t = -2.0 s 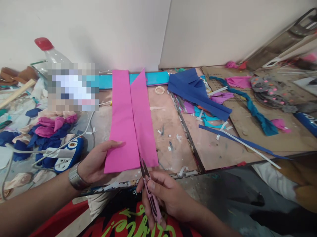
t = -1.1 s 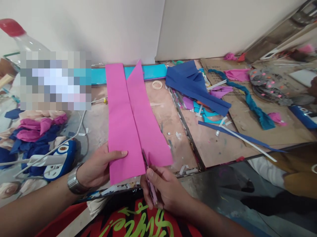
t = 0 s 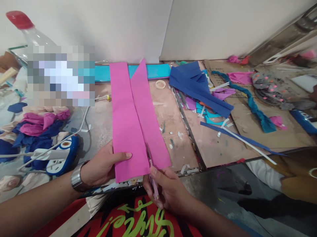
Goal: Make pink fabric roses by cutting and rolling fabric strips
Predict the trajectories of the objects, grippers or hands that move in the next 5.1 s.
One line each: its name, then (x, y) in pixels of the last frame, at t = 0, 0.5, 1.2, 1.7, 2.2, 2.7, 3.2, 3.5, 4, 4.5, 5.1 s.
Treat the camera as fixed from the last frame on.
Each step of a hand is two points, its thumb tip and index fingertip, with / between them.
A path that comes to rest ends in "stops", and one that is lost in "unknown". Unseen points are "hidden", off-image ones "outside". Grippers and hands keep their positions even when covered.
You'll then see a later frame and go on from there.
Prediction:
pink fabric strip: (135, 121) (134, 121) (134, 122) (134, 123) (134, 123) (134, 123) (134, 124) (134, 124) (135, 125) (135, 126) (135, 128)
pink-handled thread snips: (152, 172) (152, 171) (152, 172) (152, 169) (151, 164) (150, 164) (150, 164) (150, 163) (151, 160) (151, 160) hidden
left hand: (136, 154)/(136, 139) (136, 155)/(136, 139) (135, 156)/(136, 140) (135, 157)/(136, 140) (136, 157)/(139, 141) (135, 160)/(140, 143) (135, 161)/(139, 143) (135, 159)/(140, 143) (135, 163)/(140, 145) (136, 165)/(141, 148) (129, 145)/(135, 139)
right hand: (149, 165)/(148, 192) (149, 164)/(150, 192) (148, 165)/(148, 192) (150, 162)/(150, 187) (149, 156)/(152, 183) (145, 155)/(149, 168) (146, 157)/(142, 170) (145, 156)/(149, 176) (146, 153)/(146, 165) (142, 181)/(139, 164) unknown

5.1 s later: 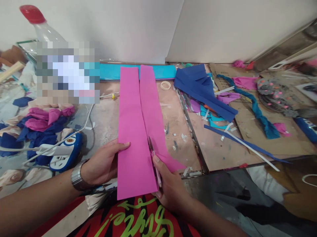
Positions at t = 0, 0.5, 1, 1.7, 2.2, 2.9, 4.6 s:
pink fabric strip: (141, 128) (138, 128) (138, 126) (144, 126) (160, 143) (147, 90) (143, 123)
pink-handled thread snips: hidden hidden (155, 173) (171, 163) (234, 147) outside hidden
left hand: (134, 145)/(139, 139) (131, 141)/(140, 139) (135, 138)/(139, 132) (133, 143)/(139, 123) unknown

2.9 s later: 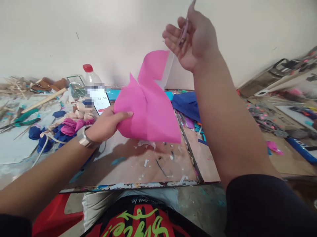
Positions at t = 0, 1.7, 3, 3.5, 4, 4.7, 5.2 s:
pink fabric strip: (148, 109) (145, 133) (145, 136) stops
pink-handled thread snips: (186, 26) hidden (153, 183) (153, 177) (150, 176) (152, 173) (155, 188)
left hand: (135, 112)/(136, 112) (141, 134)/(139, 127) (141, 153)/(145, 152) (141, 155)/(143, 150) (139, 155)/(141, 150) stops

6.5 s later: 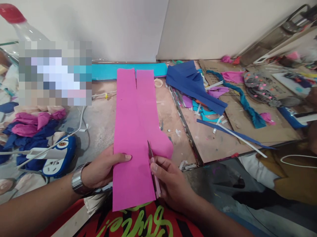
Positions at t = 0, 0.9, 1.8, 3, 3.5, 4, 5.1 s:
pink-handled thread snips: (154, 169) (152, 170) (152, 165) (149, 165) (149, 166) (149, 169) (149, 160)
left hand: (136, 156)/(140, 146) (134, 156)/(138, 146) (133, 153)/(138, 149) (133, 147)/(137, 145) (129, 139)/(135, 136) (129, 141)/(133, 136) (131, 143)/(135, 138)
right hand: (150, 163)/(148, 167) (147, 167)/(147, 168) (148, 160)/(147, 167) (143, 158)/(141, 165) (145, 160)/(145, 167) (144, 162)/(144, 169) (143, 153)/(145, 158)

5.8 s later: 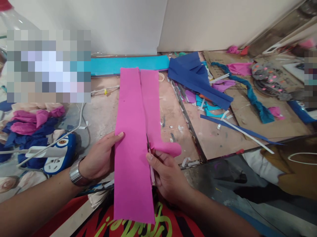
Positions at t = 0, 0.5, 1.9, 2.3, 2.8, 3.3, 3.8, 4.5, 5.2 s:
pink fabric strip: (137, 137) (136, 139) (135, 139) (134, 139) (135, 140) (134, 141) (132, 143) stops
pink-handled thread snips: (151, 160) (151, 156) (150, 158) (149, 149) (148, 150) (147, 154) (146, 151) (145, 157) (145, 158)
left hand: (129, 135)/(134, 133) (128, 134)/(135, 132) (128, 136)/(134, 133) (126, 136)/(132, 130) (127, 137)/(133, 132) (123, 124)/(134, 127) (129, 129)/(133, 126) (127, 127)/(129, 123) (126, 127)/(129, 123)
right hand: (145, 153)/(145, 157) (147, 150)/(144, 151) (144, 150)/(143, 153) (144, 142)/(143, 148) (144, 142)/(144, 149) (142, 147)/(143, 152) (143, 143)/(143, 153) (142, 151)/(141, 155) (141, 153)/(142, 156)

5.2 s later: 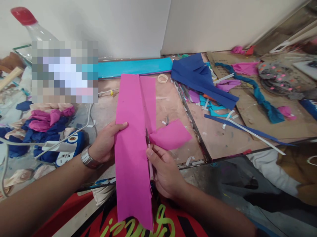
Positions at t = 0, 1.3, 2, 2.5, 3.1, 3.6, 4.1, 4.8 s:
pink fabric strip: (135, 140) (134, 141) (135, 141) (133, 140) (129, 134) (127, 136) (121, 132) (120, 135)
pink-handled thread snips: (150, 154) (149, 148) (149, 146) (148, 144) (145, 145) (142, 147) (138, 137) (139, 137)
left hand: (131, 125)/(134, 122) (131, 126)/(134, 121) (131, 127)/(134, 122) (129, 125)/(133, 118) (128, 119)/(127, 105) (125, 123)/(130, 115) (113, 125)/(124, 112) (112, 126)/(123, 116)
right hand: (146, 148)/(146, 153) (146, 140)/(146, 149) (147, 139)/(147, 147) (144, 136)/(144, 143) (142, 139)/(142, 147) (139, 139)/(139, 146) (133, 133)/(133, 136) (134, 135)/(136, 140)

